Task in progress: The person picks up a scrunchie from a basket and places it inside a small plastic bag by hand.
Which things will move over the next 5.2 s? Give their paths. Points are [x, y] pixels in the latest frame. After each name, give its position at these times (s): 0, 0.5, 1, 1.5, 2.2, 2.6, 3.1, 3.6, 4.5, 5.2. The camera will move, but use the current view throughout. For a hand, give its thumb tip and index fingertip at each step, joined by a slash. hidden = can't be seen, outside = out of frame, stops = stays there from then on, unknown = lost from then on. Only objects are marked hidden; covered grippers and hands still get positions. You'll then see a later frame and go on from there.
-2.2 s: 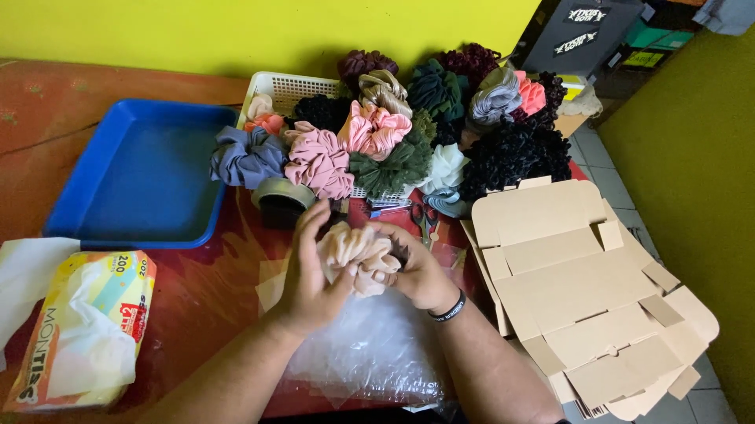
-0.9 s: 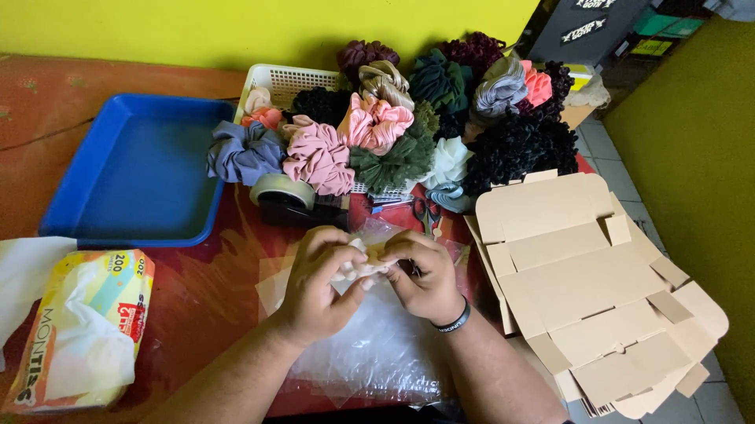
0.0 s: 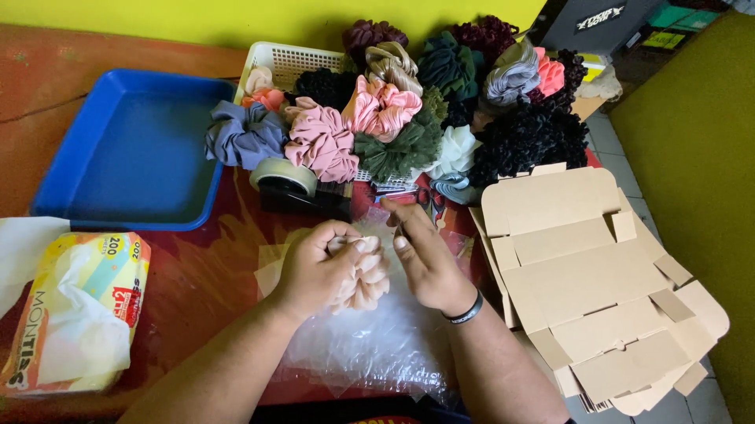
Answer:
cream scrunchie: [362, 276] [361, 270] [360, 285] [363, 279] [362, 277] [362, 276] [363, 276] [363, 277] [364, 270] [368, 254]
small black thread snips: [400, 232] [389, 245] [400, 244] [397, 251] [396, 253] [396, 253] [396, 253] [399, 254] [420, 235] [413, 238]
left hand: [358, 245]/[357, 238] [361, 244]/[365, 237] [364, 255]/[362, 240] [368, 263]/[365, 247] [366, 261]/[365, 245] [365, 259]/[365, 245] [364, 259]/[365, 246] [365, 260]/[365, 247] [355, 244]/[348, 237] [344, 230]/[348, 229]
right hand: [402, 234]/[384, 202] [375, 252]/[370, 228] [385, 246]/[372, 227] [382, 261]/[372, 243] [382, 258]/[373, 247] [382, 258]/[373, 247] [381, 258]/[372, 247] [382, 258]/[373, 250] [395, 227]/[394, 231] [382, 239]/[378, 219]

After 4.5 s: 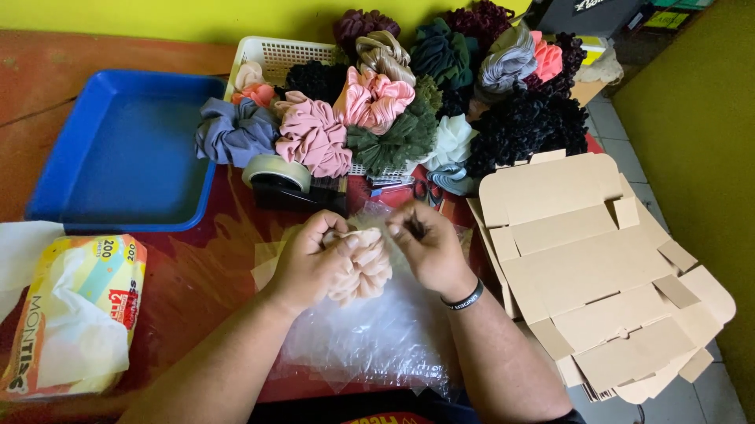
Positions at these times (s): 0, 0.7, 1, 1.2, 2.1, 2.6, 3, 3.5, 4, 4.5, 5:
cream scrunchie: [360, 265] [363, 249] [364, 247] [365, 245] [359, 241] [370, 234] [362, 235] [366, 220] [360, 238] stops
small black thread snips: [414, 228] [408, 232] [409, 230] [409, 228] [403, 230] [419, 213] [423, 219] [413, 231] stops
left hand: [350, 240]/[342, 233] [337, 226]/[341, 225] [341, 230]/[341, 222] [347, 233]/[341, 220] [357, 245]/[351, 226] [350, 232]/[353, 223] [350, 230]/[355, 223] [353, 228]/[349, 208] [333, 216]/[347, 214] [355, 235]/[352, 213] [346, 230]/[352, 212]
right hand: [389, 221]/[388, 225] [376, 234]/[371, 213] [381, 230]/[376, 208] [381, 229]/[376, 207] [400, 239]/[384, 196] [403, 215]/[405, 194] [410, 210]/[407, 195] [374, 224]/[387, 230] [379, 221]/[383, 243] stops

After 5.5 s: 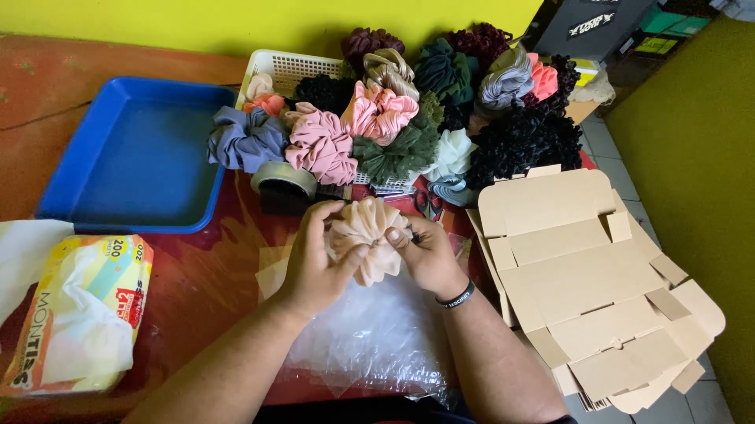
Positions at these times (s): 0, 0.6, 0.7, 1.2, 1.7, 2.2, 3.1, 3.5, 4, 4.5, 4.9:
cream scrunchie: [368, 239] [349, 238] [353, 244] [364, 242] [361, 242] [363, 247] [362, 250] [369, 244] [361, 237] [356, 242] [359, 230]
small black thread snips: [416, 237] [399, 243] [398, 243] [401, 236] [399, 237] [402, 244] [403, 237] [408, 236] [408, 233] [398, 240] [406, 243]
left hand: [363, 242]/[345, 211] [348, 244]/[352, 231] [353, 252]/[359, 239] [359, 246]/[358, 234] [341, 241]/[336, 211] [357, 252]/[356, 223] [335, 226]/[340, 221] [371, 250]/[355, 220] [356, 240]/[345, 211] [352, 233]/[352, 229] [334, 217]/[339, 213]
right hand: [387, 229]/[385, 245] [373, 255]/[377, 209] [371, 253]/[376, 206] [377, 243]/[376, 211] [375, 242]/[374, 221] [369, 247]/[374, 236] [376, 239]/[383, 223] [381, 233]/[390, 231] [383, 230]/[392, 229] [371, 246]/[378, 228] [381, 250]/[386, 208]

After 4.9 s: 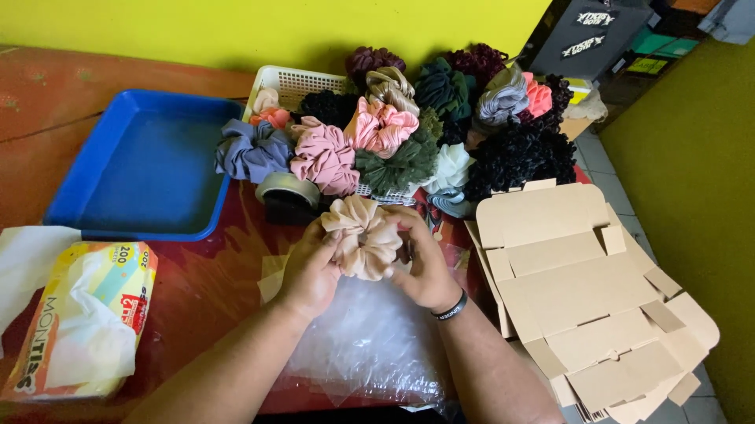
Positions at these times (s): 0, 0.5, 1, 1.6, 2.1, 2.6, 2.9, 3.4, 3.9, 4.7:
cream scrunchie: [361, 238] [371, 252] [367, 245] [366, 247] [367, 247] [364, 244] [362, 251] [366, 258] [364, 263] [369, 270]
small black thread snips: [407, 251] [409, 246] [411, 248] [404, 254] [405, 251] [408, 246] [420, 236] [409, 250] stops
left hand: [337, 225]/[342, 222] [357, 249]/[351, 216] [362, 253]/[350, 230] [364, 259]/[356, 225] [368, 268]/[363, 231] [359, 257]/[353, 227] [351, 252]/[345, 222] [356, 263]/[358, 226] [353, 262]/[359, 247] [366, 262]/[367, 235]
right hand: [383, 258]/[388, 217] [386, 242]/[391, 247] [385, 240]/[397, 248] [372, 257]/[373, 235] [379, 253]/[379, 244] [382, 241]/[383, 239] [403, 225]/[396, 230] [381, 246]/[381, 245] [387, 244]/[383, 232] [390, 242]/[382, 233]

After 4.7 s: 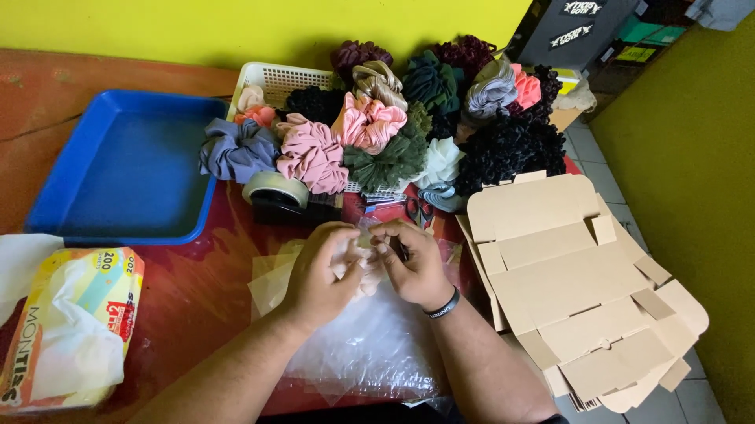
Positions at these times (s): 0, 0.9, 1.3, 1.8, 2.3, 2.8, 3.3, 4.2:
cream scrunchie: [360, 269] [356, 256] [360, 251] [356, 252] [355, 253] [353, 250] [333, 234] [345, 247]
small black thread snips: [399, 249] [394, 249] [404, 247] [400, 251] [402, 246] [410, 236] [413, 216] hidden
left hand: [356, 261]/[356, 233] [347, 248]/[352, 234] [352, 254]/[349, 240] [357, 259]/[365, 235] [341, 250]/[344, 237] [340, 246]/[332, 244] [307, 221]/[305, 219] [324, 229]/[321, 225]
right hand: [379, 240]/[371, 231] [362, 258]/[365, 226] [371, 243]/[379, 243] [369, 266]/[375, 230] [380, 238]/[383, 245] [387, 232]/[392, 231] [408, 223]/[410, 209] [429, 244]/[426, 232]

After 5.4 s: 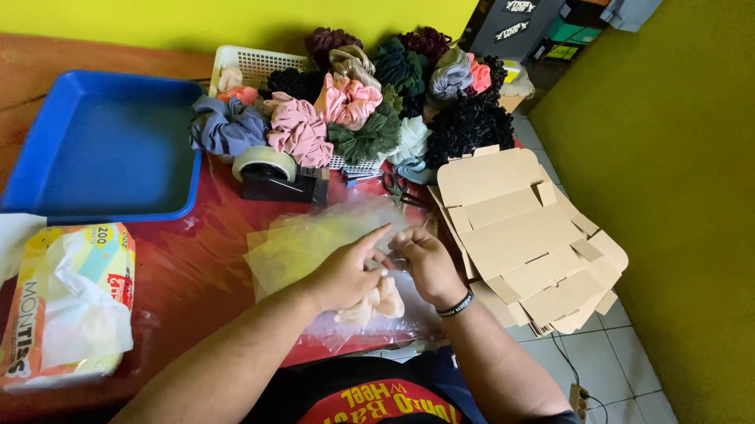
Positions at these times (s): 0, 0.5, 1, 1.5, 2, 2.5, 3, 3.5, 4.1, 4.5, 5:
cream scrunchie: [373, 303] [359, 255] [349, 265] [352, 271] [357, 276] [344, 242] [326, 235] [269, 205] [453, 261] [424, 294] [439, 279]
clear plastic bag: [354, 233] [376, 203] [399, 200] [409, 191] [399, 209] [391, 221] [402, 238] [366, 260] [380, 254] [376, 264] [366, 261]
left hand: [383, 278]/[397, 225] [349, 222]/[352, 209] [353, 222]/[360, 201] [371, 235]/[372, 222] [369, 251]/[372, 245] [339, 208]/[341, 211] [315, 191]/[328, 183] [238, 168]/[261, 156] [402, 272]/[406, 244] [387, 274]/[381, 278] [380, 260]/[375, 263]
right hand: [400, 234]/[397, 242] [412, 238]/[403, 250] [426, 246]/[423, 254] [430, 240]/[427, 253] [441, 232]/[429, 244] [448, 235]/[441, 245] [474, 234]/[463, 231] [424, 279]/[417, 263] [471, 270]/[472, 257] [418, 315]/[421, 274] [453, 275]/[440, 268]

